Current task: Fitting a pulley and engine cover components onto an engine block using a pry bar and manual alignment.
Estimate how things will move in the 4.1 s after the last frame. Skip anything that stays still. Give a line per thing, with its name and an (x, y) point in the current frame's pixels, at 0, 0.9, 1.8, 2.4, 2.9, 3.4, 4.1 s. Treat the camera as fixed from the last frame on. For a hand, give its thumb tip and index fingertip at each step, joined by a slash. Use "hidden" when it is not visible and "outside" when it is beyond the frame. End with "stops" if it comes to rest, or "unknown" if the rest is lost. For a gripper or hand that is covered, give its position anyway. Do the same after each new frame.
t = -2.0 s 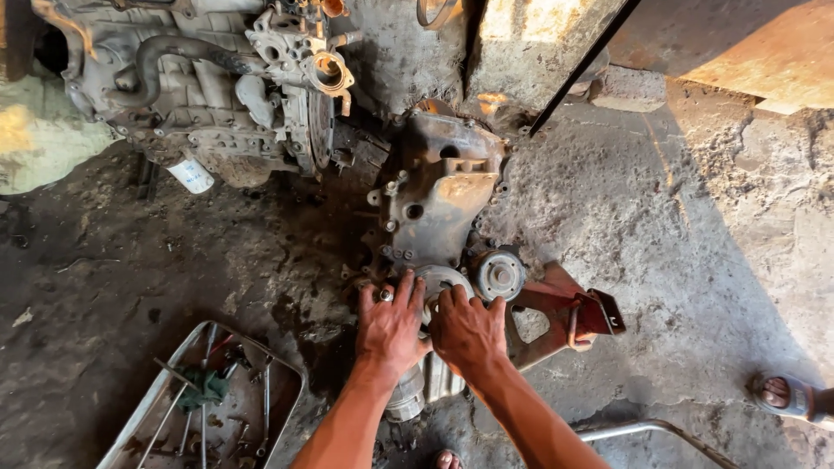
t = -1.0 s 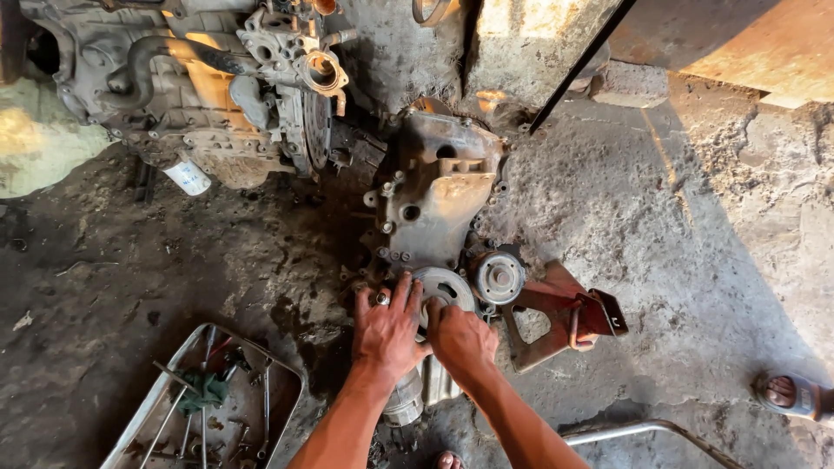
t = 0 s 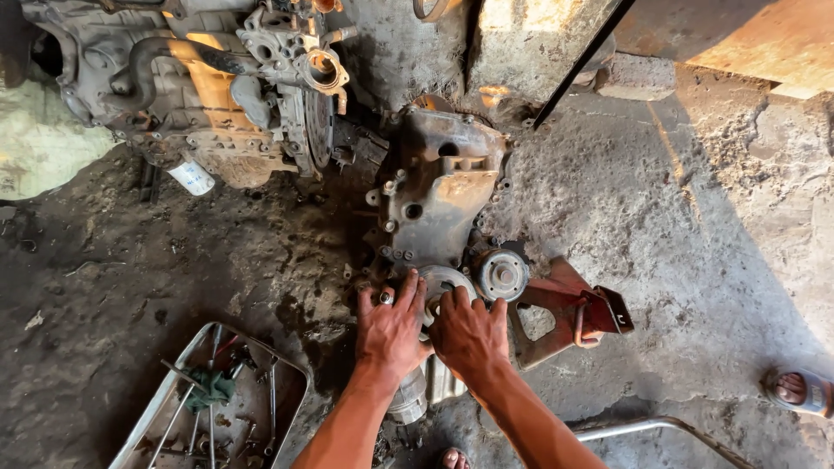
left hand: (429, 349)/(420, 283) (435, 348)/(421, 280) (425, 344)/(424, 279) (443, 352)/(423, 276) (440, 351)/(425, 276) (438, 351)/(423, 277) (447, 334)/(425, 275)
right hand: (439, 326)/(448, 315) (441, 322)/(449, 313) (449, 316)/(445, 315) (444, 311)/(448, 316) (448, 309)/(449, 321) (448, 310)/(449, 311) (447, 380)/(465, 368)

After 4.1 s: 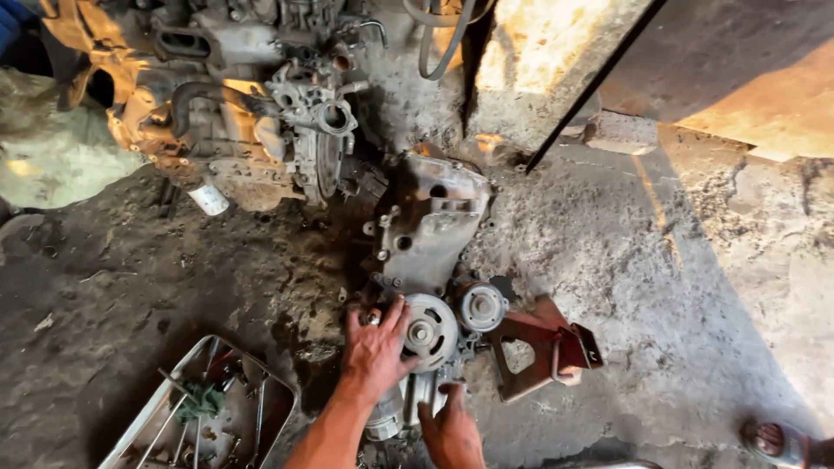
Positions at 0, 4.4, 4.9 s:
left hand: (425, 361)/(409, 305) outside outside
right hand: (421, 405)/(439, 394) outside (457, 461)/(447, 437)

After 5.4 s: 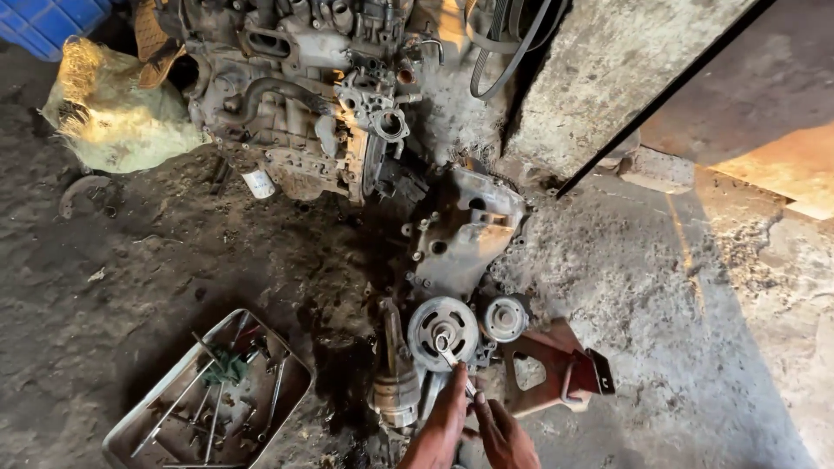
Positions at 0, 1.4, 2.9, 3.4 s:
silver combination wrench: (463, 375) (470, 360) (463, 377) (461, 368)
left hand: (448, 360)/(464, 370) (449, 336)/(419, 295) (451, 334)/(421, 292) (450, 336)/(424, 286)
right hand: (481, 396)/(477, 392) (482, 368)/(493, 403) (468, 387)/(482, 419) (465, 380)/(479, 413)

